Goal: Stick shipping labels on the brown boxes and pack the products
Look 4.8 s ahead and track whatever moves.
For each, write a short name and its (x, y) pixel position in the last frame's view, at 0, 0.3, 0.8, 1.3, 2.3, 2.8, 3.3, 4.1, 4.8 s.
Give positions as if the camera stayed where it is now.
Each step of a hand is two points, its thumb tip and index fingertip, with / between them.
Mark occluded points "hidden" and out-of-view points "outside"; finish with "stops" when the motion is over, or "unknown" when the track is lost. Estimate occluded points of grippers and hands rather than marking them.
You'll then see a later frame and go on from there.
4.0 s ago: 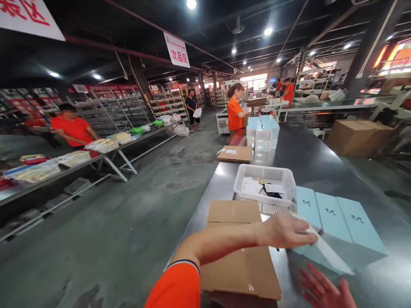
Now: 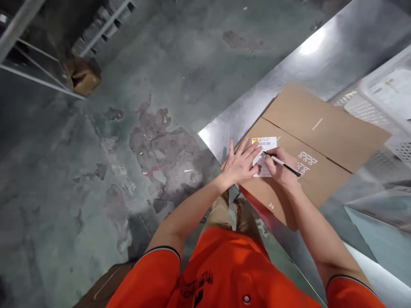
white order slip with yellow logo: (265, 156) (265, 156) (265, 156) (265, 156) (265, 156) (265, 156) (266, 171) (211, 207) (226, 224)
black and white pen: (283, 164) (285, 166) (287, 166) (289, 166) (296, 167) outside hidden hidden hidden
white label backing strip: hidden hidden hidden hidden hidden hidden hidden (178, 193) (204, 235)
left hand: (256, 164)/(261, 148) (256, 165)/(262, 148) (256, 164)/(262, 147) (257, 164)/(263, 147) (260, 168)/(261, 148) (262, 168)/(267, 160) (256, 182)/(249, 155) (151, 211)/(189, 197) (240, 245)/(237, 232)
right hand: (267, 155)/(266, 154) (267, 156)/(267, 156) (269, 156)/(268, 155) (271, 156)/(270, 156) (274, 156)/(273, 156) outside (275, 174)/(271, 172) (206, 225)/(204, 194) (234, 221)/(236, 219)

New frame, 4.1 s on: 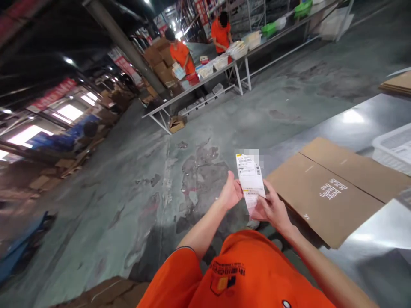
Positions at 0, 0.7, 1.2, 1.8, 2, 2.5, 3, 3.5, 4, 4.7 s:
white order slip with yellow logo: (254, 204) (262, 229) (257, 201) (266, 206) (258, 203) (255, 202) (265, 197) (269, 192) (281, 191) hidden
flattened brown cardboard box: (331, 188) (331, 188) (331, 188) (331, 188) (331, 188) (331, 188) (318, 182) outside outside outside
white shipping label: hidden hidden (359, 192) (286, 189) (318, 186) (305, 184) (306, 182) outside outside outside
white label backing strip: (248, 172) (257, 202) (266, 228) (276, 223) (258, 184) (255, 180) (263, 182) (271, 168) (279, 162) (254, 190)
left hand: (240, 171)/(252, 178) (279, 222)/(276, 219) (259, 195)/(266, 199) (263, 188)/(269, 193) (256, 187)/(265, 193) (257, 186)/(263, 190) (269, 192)/(270, 196) (273, 172)/(272, 180) (291, 164)/(289, 174) (263, 174)/(259, 175)
right hand: (258, 197)/(258, 182) (273, 212)/(275, 216) (343, 189)/(340, 202) (300, 193)/(306, 204) (326, 192)/(333, 201) (307, 185)/(316, 180) (347, 229)/(349, 232) unknown

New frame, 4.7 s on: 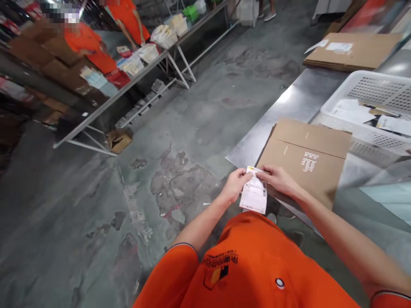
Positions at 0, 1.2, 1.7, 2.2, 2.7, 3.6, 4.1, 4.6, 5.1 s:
white order slip with yellow logo: hidden hidden hidden (268, 208) hidden hidden hidden (280, 198) hidden
flattened brown cardboard box: (305, 161) (305, 161) (297, 162) outside outside outside outside outside hidden
flattened brown cardboard box: hidden hidden hidden (299, 162) (299, 162) (299, 162) (293, 163) outside outside
white shipping label: (254, 192) (292, 167) (288, 167) outside hidden hidden outside hidden hidden
white shipping label: hidden (271, 188) (266, 183) (280, 181) (284, 202) (296, 168) (290, 170) outside outside
white label backing strip: (253, 195) (268, 190) (263, 184) (276, 193) (283, 208) (256, 209) (263, 183) (263, 144) hidden
left hand: (256, 174)/(251, 176) (260, 194)/(259, 196) (256, 186)/(253, 189) (278, 194)/(274, 197) (286, 202)/(284, 186) (247, 201)/(251, 204) (254, 178)/(255, 181) (281, 126)/(274, 140) unknown
right hand: (255, 174)/(257, 179) (283, 167)/(287, 156) (323, 185)/(336, 176) unknown

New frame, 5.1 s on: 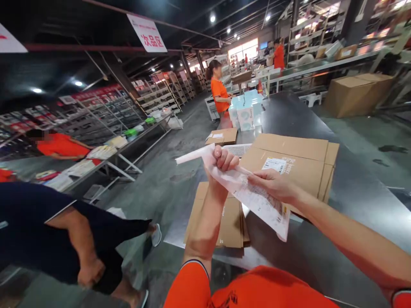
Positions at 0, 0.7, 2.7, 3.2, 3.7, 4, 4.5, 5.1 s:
white order slip with yellow logo: (270, 212) (327, 136) (335, 136) (332, 154) (282, 173) (258, 180) (235, 206) (253, 203)
white label backing strip: (218, 167) (317, 162) hidden hidden hidden hidden hidden hidden
left hand: (212, 143)/(217, 158) (302, 144)/(300, 133) (331, 137)/(323, 143) (330, 150)/(320, 157) unknown
right hand: (243, 176)/(253, 187) (346, 117)/(332, 129) unknown

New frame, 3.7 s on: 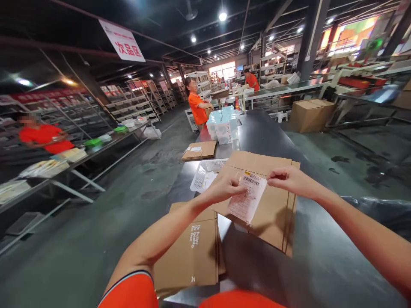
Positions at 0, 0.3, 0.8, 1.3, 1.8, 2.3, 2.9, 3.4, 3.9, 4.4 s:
white order slip with yellow logo: (247, 198) (221, 210) (197, 241) (221, 230) (221, 228) (233, 235) (237, 230) hidden hidden (251, 153)
flattened brown cardboard box: (260, 197) (260, 197) (260, 197) (260, 197) (260, 197) (253, 188) (258, 187) hidden hidden (292, 150)
white shipping label: (244, 192) (244, 192) (244, 192) (244, 192) (244, 192) (251, 192) (255, 190) hidden hidden (282, 148)
right hand: (267, 181)/(268, 185) (237, 193)/(238, 197) (211, 218)/(214, 225) (230, 206)/(236, 222) (280, 211)/(292, 211) (290, 218)/(296, 216) (304, 218)/(305, 213) unknown

